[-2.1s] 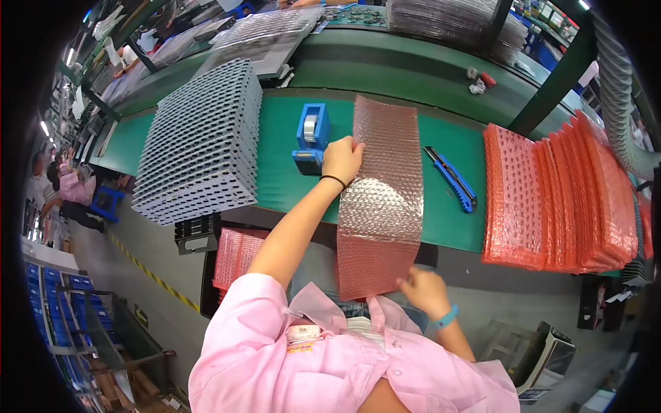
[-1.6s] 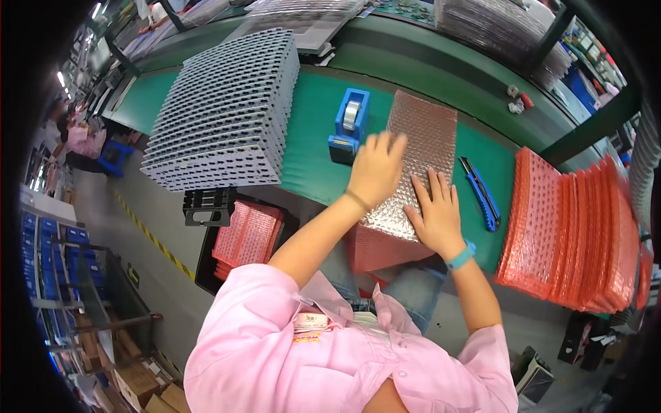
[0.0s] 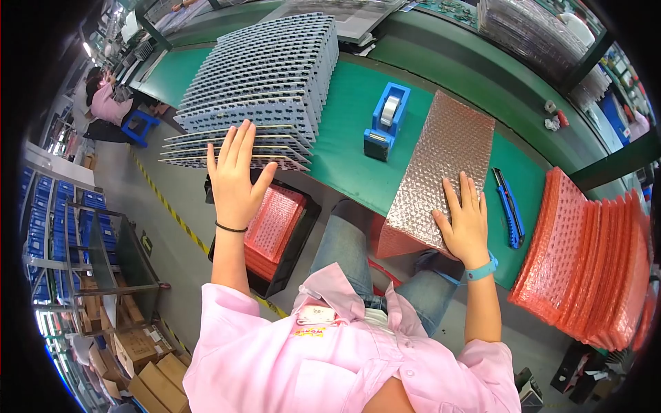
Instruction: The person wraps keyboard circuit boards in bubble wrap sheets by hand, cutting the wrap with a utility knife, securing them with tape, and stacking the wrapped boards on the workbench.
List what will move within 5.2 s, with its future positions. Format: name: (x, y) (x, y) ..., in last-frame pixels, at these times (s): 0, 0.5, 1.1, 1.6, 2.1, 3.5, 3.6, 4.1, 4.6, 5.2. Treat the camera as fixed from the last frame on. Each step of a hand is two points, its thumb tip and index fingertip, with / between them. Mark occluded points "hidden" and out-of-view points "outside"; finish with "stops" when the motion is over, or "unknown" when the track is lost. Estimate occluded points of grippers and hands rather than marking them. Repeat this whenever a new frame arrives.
white keyboard circuit board: (233, 165) (233, 165) (233, 165) (237, 162) (239, 201) (458, 179) (456, 177) stops
blue utility knife: (509, 208) (509, 208) (509, 208) (509, 208) (509, 208) (509, 208) (509, 208) (509, 208) (512, 205) (522, 214)
left hand: (274, 160)/(256, 125) (269, 129)/(258, 100) (253, 160)/(245, 136) (208, 162)/(211, 154) (193, 189)/(195, 175) (400, 213)/(411, 194) (404, 220)/(418, 197) (402, 229)/(416, 210) stops

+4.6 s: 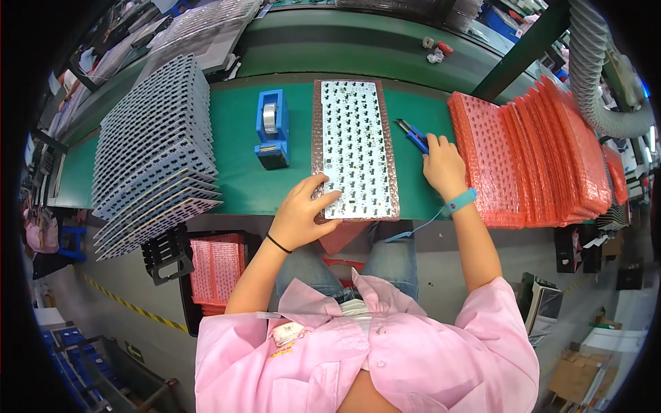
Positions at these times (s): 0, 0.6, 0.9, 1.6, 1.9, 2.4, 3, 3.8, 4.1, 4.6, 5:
pink bubble wrap sheet: (318, 153) (318, 153) (334, 125) (321, 131) (322, 137) (377, 220) (360, 151) (345, 156) (341, 154) (333, 152) (331, 150)
white keyboard circuit board: (354, 149) (355, 148) (355, 149) (353, 139) (354, 124) (366, 90) (350, 127) (341, 142) (339, 144) (335, 143) (333, 145)
left hand: (334, 220)/(337, 196) (333, 220)/(337, 197) (340, 217)/(349, 189) (340, 221)/(348, 193) (341, 220)/(350, 193) (323, 177)/(341, 152) (346, 205)/(366, 191) (337, 208)/(341, 198) (336, 210)/(338, 204) (334, 226)/(336, 222) (137, 240)/(133, 226)
right hand: (426, 155)/(429, 140) (381, 94)/(385, 86) (380, 82)/(381, 84) (372, 66)/(368, 62) (378, 52)/(372, 39) (437, 47)/(439, 18) (407, 153)/(402, 148) (372, 199)/(369, 193) (374, 206)/(369, 197) (357, 213)/(352, 207) (357, 212)/(352, 208)

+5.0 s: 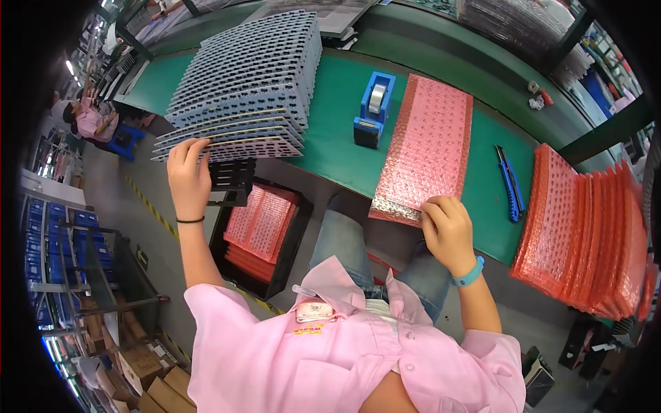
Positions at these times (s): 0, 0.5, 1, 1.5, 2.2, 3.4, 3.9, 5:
pink bubble wrap sheet: (427, 150) (426, 213) (426, 213) (426, 213) (426, 213) (406, 137) (409, 125) (442, 169)
white keyboard circuit board: (428, 145) (428, 145) hidden hidden hidden hidden hidden (451, 174)
white keyboard circuit board: (227, 151) (237, 176) (443, 134) (435, 142) (435, 149) (441, 153) (453, 138) hidden
left hand: (205, 155)/(207, 140) (230, 177)/(238, 160) (455, 163)/(479, 143) (403, 203)/(414, 182) (399, 209)/(408, 193) (403, 211)/(418, 196) (403, 209)/(419, 198) (394, 233)/(410, 221)
right hand: (426, 216)/(423, 210) (427, 236)/(426, 217) (457, 211)/(455, 196) (456, 180)/(450, 171) (503, 190)/(497, 159) (470, 100)/(467, 91) (508, 77)/(503, 62) (466, 223)/(469, 222)

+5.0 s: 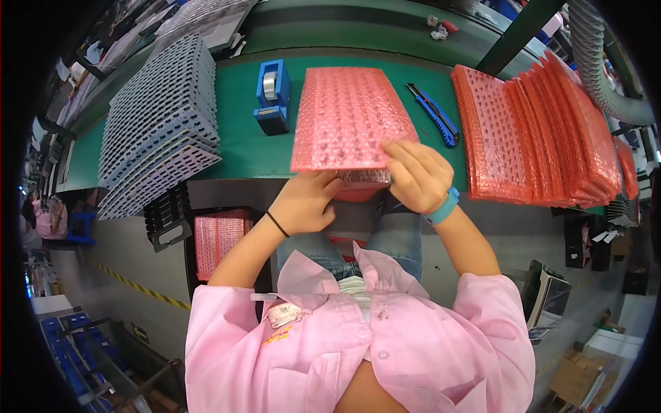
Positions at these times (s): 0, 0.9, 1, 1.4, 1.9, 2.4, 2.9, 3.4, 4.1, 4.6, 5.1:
white keyboard circuit board: (349, 119) (347, 102) (347, 101) (342, 109) stops
left hand: (330, 202)/(342, 184) (321, 198)/(324, 190) (321, 206)/(324, 201) (322, 242)/(334, 232) (330, 255)/(353, 233) (406, 250)/(419, 232) (449, 271)/(455, 256) (418, 243)/(426, 234) (422, 244)/(427, 226) (347, 232)/(345, 218) (346, 263)/(348, 249)
right hand: (387, 159)/(388, 157) (373, 143)/(373, 139) (371, 144)/(371, 140) (365, 160)/(362, 154) (375, 168)/(360, 154) (404, 173)/(404, 158) (468, 188)/(470, 177) (454, 163)/(459, 152) (424, 184)/(421, 171) (432, 240)/(425, 231) (359, 200)/(359, 190)

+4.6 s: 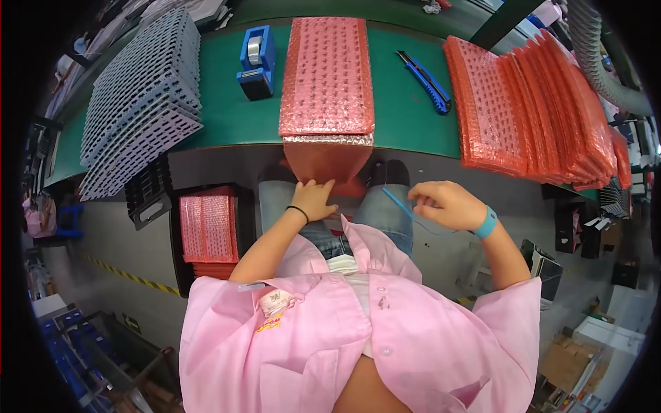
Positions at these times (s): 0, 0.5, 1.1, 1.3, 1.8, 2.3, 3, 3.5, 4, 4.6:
pink bubble wrap sheet: (327, 83) (328, 83) (325, 85) (325, 85) (329, 81) (333, 71) (327, 69) (328, 69) (299, 72) (299, 72)
white keyboard circuit board: (327, 76) (327, 76) (327, 76) (327, 76) (327, 76) (333, 67) (317, 52) (317, 52) (317, 52) hidden
white keyboard circuit board: (139, 157) (139, 157) (139, 157) (139, 157) (139, 157) (139, 157) (136, 154) (126, 156) (196, 81) (354, 62)
left hand: (333, 203)/(331, 188) (333, 236)/(335, 222) (329, 218)/(323, 208) (327, 216)/(320, 206) (279, 183)/(282, 174) (315, 125)/(321, 111) (123, 160)/(120, 145) (98, 173)/(98, 160) (223, 85)/(228, 75) (328, 123)/(314, 77)
right hand: (424, 208)/(416, 198) (346, 169)/(346, 160) (394, 208)/(386, 203) (390, 229)/(382, 226) (395, 167)/(388, 152) (373, 124)/(365, 108) (376, 129)/(362, 104) (378, 125)/(367, 100) (341, 160)/(313, 129) (385, 96)/(377, 83)

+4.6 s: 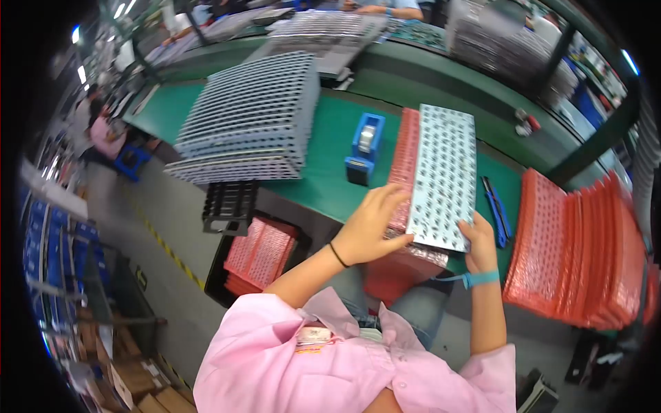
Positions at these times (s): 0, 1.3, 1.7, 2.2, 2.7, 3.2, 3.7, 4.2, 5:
pink bubble wrap sheet: (403, 170) (403, 170) (403, 170) (403, 170) (398, 147) (417, 100) (440, 161) (430, 224) (434, 226)
white keyboard circuit board: (444, 178) (431, 176) (431, 177) (431, 175) (433, 183) (451, 124) (437, 143) hidden hidden
left hand: (408, 238)/(410, 197) (395, 231)/(402, 215) (399, 232)/(406, 214) (408, 234)/(417, 219) unknown
right hand: (459, 224)/(457, 207) (447, 219)/(453, 196) (498, 206)/(497, 174) (484, 126)/(480, 116) (437, 126)/(435, 116) (471, 76)/(465, 70) (473, 156)/(475, 148) (418, 249)/(418, 244) (470, 401)/(472, 379)

